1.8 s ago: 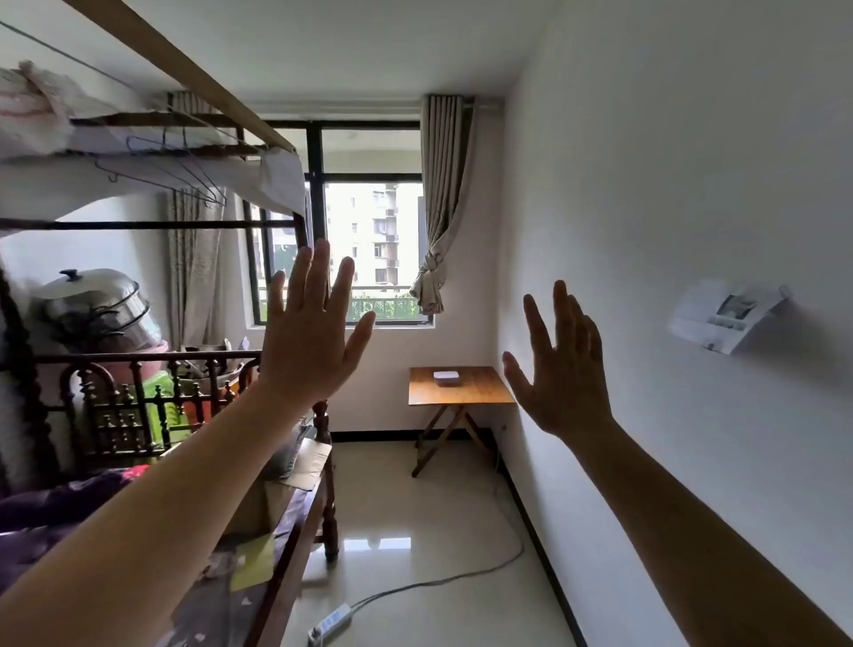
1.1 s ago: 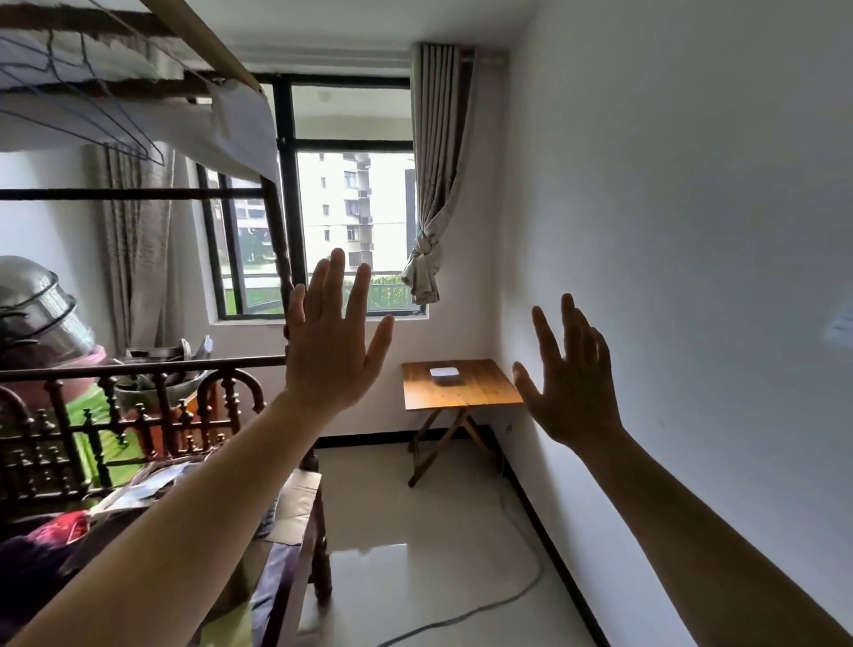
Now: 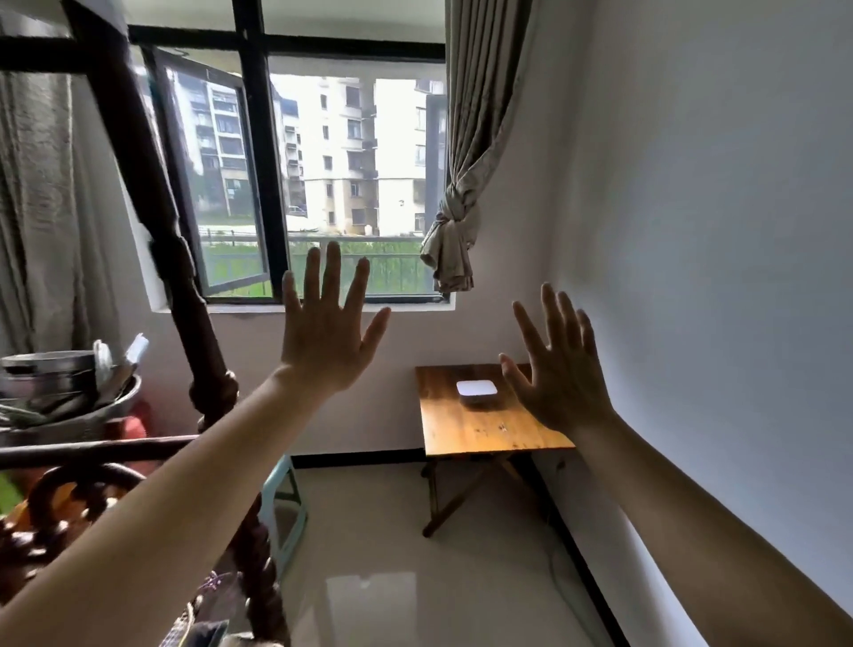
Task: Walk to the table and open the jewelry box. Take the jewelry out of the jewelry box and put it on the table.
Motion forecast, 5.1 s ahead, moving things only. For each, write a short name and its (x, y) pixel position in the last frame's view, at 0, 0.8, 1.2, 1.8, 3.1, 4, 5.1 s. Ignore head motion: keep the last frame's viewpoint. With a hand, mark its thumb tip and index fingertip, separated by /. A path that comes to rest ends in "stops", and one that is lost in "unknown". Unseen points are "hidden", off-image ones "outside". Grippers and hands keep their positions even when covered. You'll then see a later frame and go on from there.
clear jewelry box with white lid: (477, 391) (477, 391) (477, 391) (477, 391) (468, 382) (468, 379) (469, 372)
left hand: (384, 308)/(359, 256) (419, 291)/(407, 274) (410, 292)/(402, 279) (461, 336)/(459, 328) (457, 389)/(457, 375) (452, 372)/(452, 372) (461, 383)/(462, 386)
right hand: (501, 356)/(518, 300) (468, 313)/(481, 288) (458, 307)/(470, 288) (501, 345)/(514, 332) (481, 393)/(488, 385) (489, 386)/(491, 387) (479, 388)/(488, 389)

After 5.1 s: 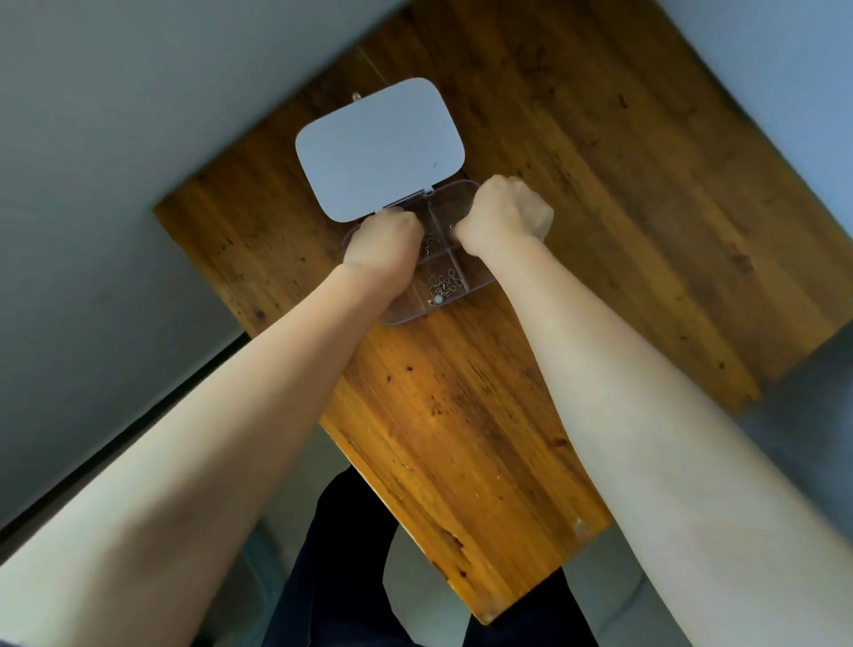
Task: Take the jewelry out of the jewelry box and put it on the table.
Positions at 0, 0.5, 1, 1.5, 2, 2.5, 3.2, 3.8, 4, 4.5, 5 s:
silver chain with pendant: (429, 243) (425, 243) (521, 233) (501, 368) (485, 372) stops
thin rose-gold necklace: (456, 233) (472, 212) (632, 200) (571, 350) (554, 360) (537, 370) stops
silver chain with pendant: (444, 287) (444, 287) (444, 287) (444, 287) (444, 287) (448, 283) (449, 277) (443, 249) (454, 335) (445, 385) (445, 385)
small silver bracelet: (478, 228) (478, 228) (478, 228) (478, 228) (478, 228) (478, 228) (492, 225) (572, 266) (545, 327) (521, 369) hidden
left hand: (389, 243)/(399, 246) (412, 232)/(416, 227) (511, 204)/(523, 204) (494, 357)/(498, 354) (428, 332)/(433, 325) (424, 289)/(429, 280) (433, 280)/(437, 282) (425, 233)/(443, 233) (439, 319)/(458, 323) (396, 342)/(401, 359) (331, 312)/(330, 264)
right hand: (459, 221)/(488, 204) (482, 189)/(481, 194) (685, 157)/(655, 159) (599, 337)/(584, 325) (561, 358)/(551, 337) (484, 255)/(503, 220) (512, 219)/(514, 217) (621, 256)/(593, 257) (581, 315)/(557, 318) (543, 365)/(531, 347) (409, 259)/(397, 244)

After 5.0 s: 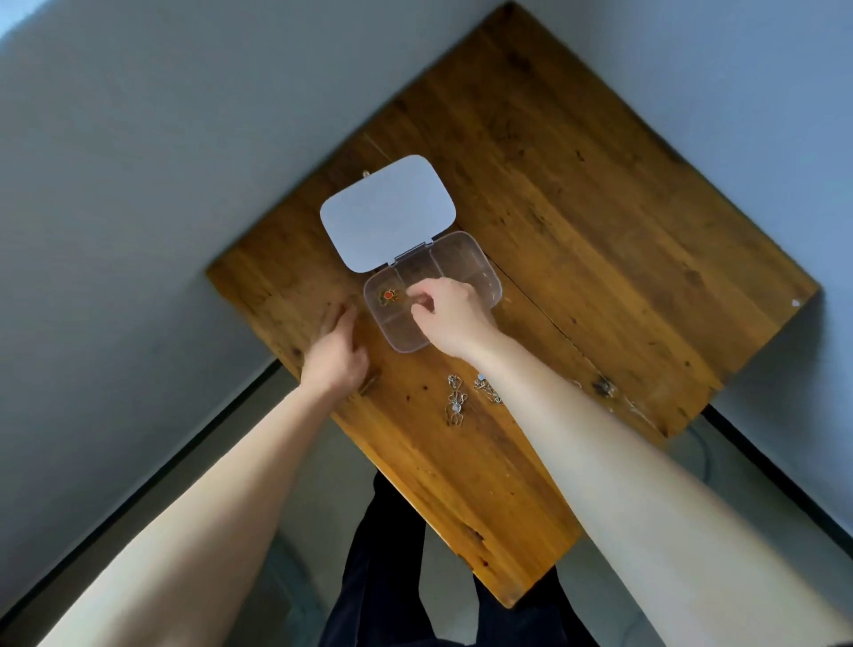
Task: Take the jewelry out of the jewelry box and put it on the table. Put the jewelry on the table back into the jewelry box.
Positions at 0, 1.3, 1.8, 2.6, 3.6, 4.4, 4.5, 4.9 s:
thin rose-gold necklace: (532, 380) (532, 380) (532, 380) (551, 389) (558, 333) (439, 251) (427, 251) (424, 276)
silver chain with pendant: (456, 400) (456, 400) (456, 400) (456, 395) (456, 374) (384, 304) stops
gold necklace with red charm: (389, 296) (465, 296) (529, 425) (528, 442) stops
left hand: (357, 345)/(353, 307) (385, 365)/(385, 343) (456, 448)/(440, 407) (462, 413)/(451, 418) (448, 378)/(451, 385) (358, 272)/(366, 271) (356, 279)/(363, 277) (367, 301)/(367, 296)
right hand: (418, 299)/(408, 287) (476, 296)/(476, 296) (536, 439)/(531, 432) (564, 401)/(585, 379) (577, 298)/(575, 284) (471, 176)/(468, 164) (465, 178)/(462, 165) (428, 236)/(428, 227)

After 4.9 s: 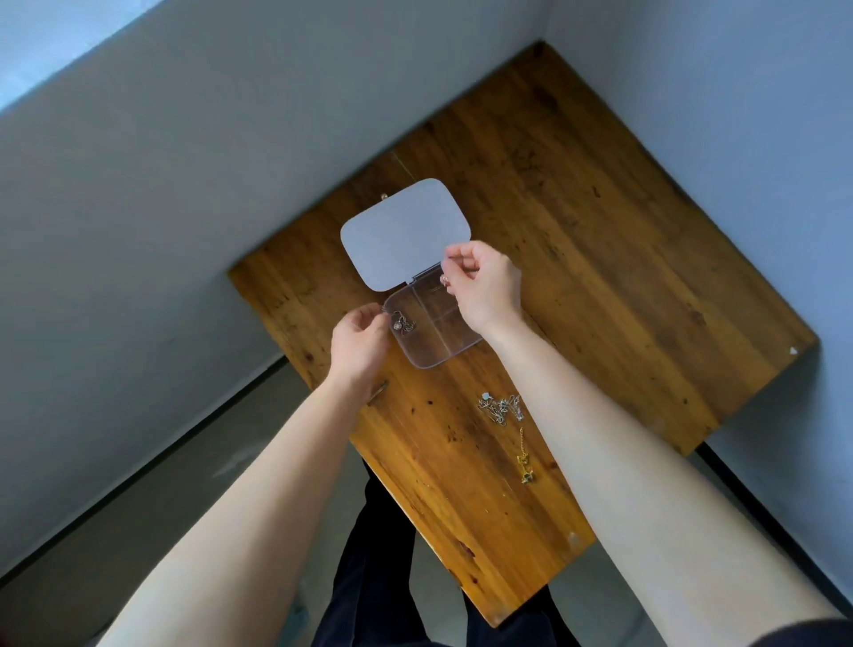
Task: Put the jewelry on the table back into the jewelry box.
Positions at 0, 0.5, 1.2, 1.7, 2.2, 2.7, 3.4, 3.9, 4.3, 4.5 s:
silver chain with pendant: (493, 407) (493, 407) (493, 407) (474, 412) (482, 408) (428, 352) (417, 331) (413, 327) (415, 336) (427, 338)
small silver bracelet: (514, 406) (514, 406) (514, 406) (523, 387) (524, 395) (548, 358) (526, 339) (490, 305) (467, 328) (462, 328)
left hand: (382, 315)/(381, 310) (401, 329)/(393, 311) (489, 415)/(484, 385) (431, 418)/(429, 416) (472, 402)/(469, 403) (415, 345)/(421, 341) (424, 349)/(429, 348) (390, 323)/(397, 321) (391, 321)/(400, 319) (396, 311)/(406, 312)
right hand: (446, 259)/(447, 250) (480, 292)/(467, 285) (552, 439)/(548, 418) (518, 405)/(519, 383) (536, 395)/(537, 388) (568, 359)/(562, 354) (554, 318)/(556, 305) (511, 292)/(509, 275) (479, 318)/(468, 308) (485, 333)/(469, 310)

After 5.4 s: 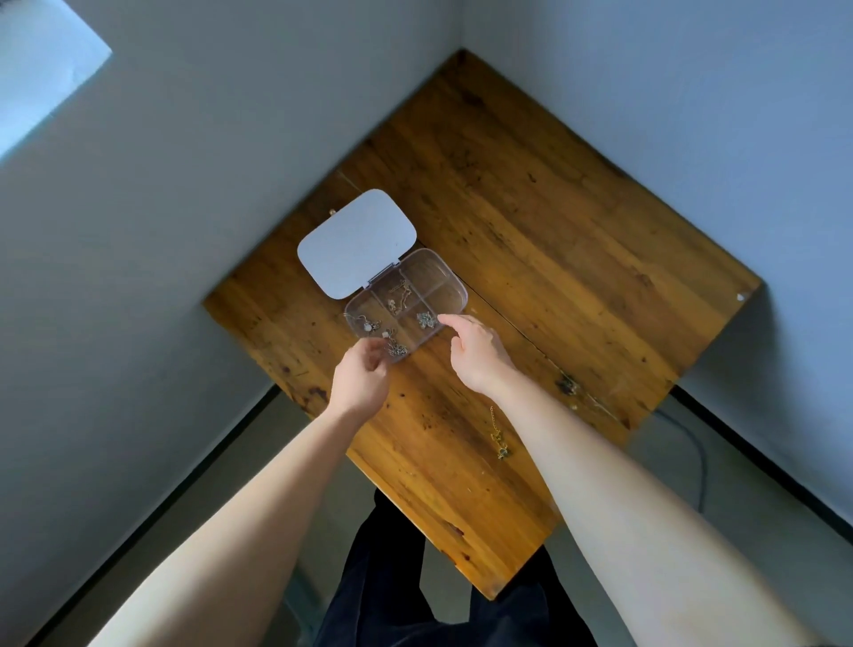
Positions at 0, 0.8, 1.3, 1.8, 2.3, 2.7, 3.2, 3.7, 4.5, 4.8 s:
gold necklace with red charm: (498, 440) (500, 443) (508, 424) (644, 283) (624, 290) (629, 284) stops
left hand: (379, 357)/(382, 340) (431, 448)/(445, 410) (429, 433)/(442, 406) (505, 354)/(516, 328) (498, 359)/(528, 317) (506, 309)/(514, 299) (344, 307)/(343, 310) (343, 290)/(344, 287) (304, 238)/(303, 228) (327, 315)/(329, 300)
right hand: (459, 335)/(442, 312) (501, 466)/(506, 432) (527, 416)/(529, 414) (692, 269)/(688, 270) (606, 336)/(609, 330) (584, 301)/(598, 281) (448, 279)/(452, 274) (452, 284)/(455, 278) (451, 287)/(455, 279) (460, 283)/(439, 304)

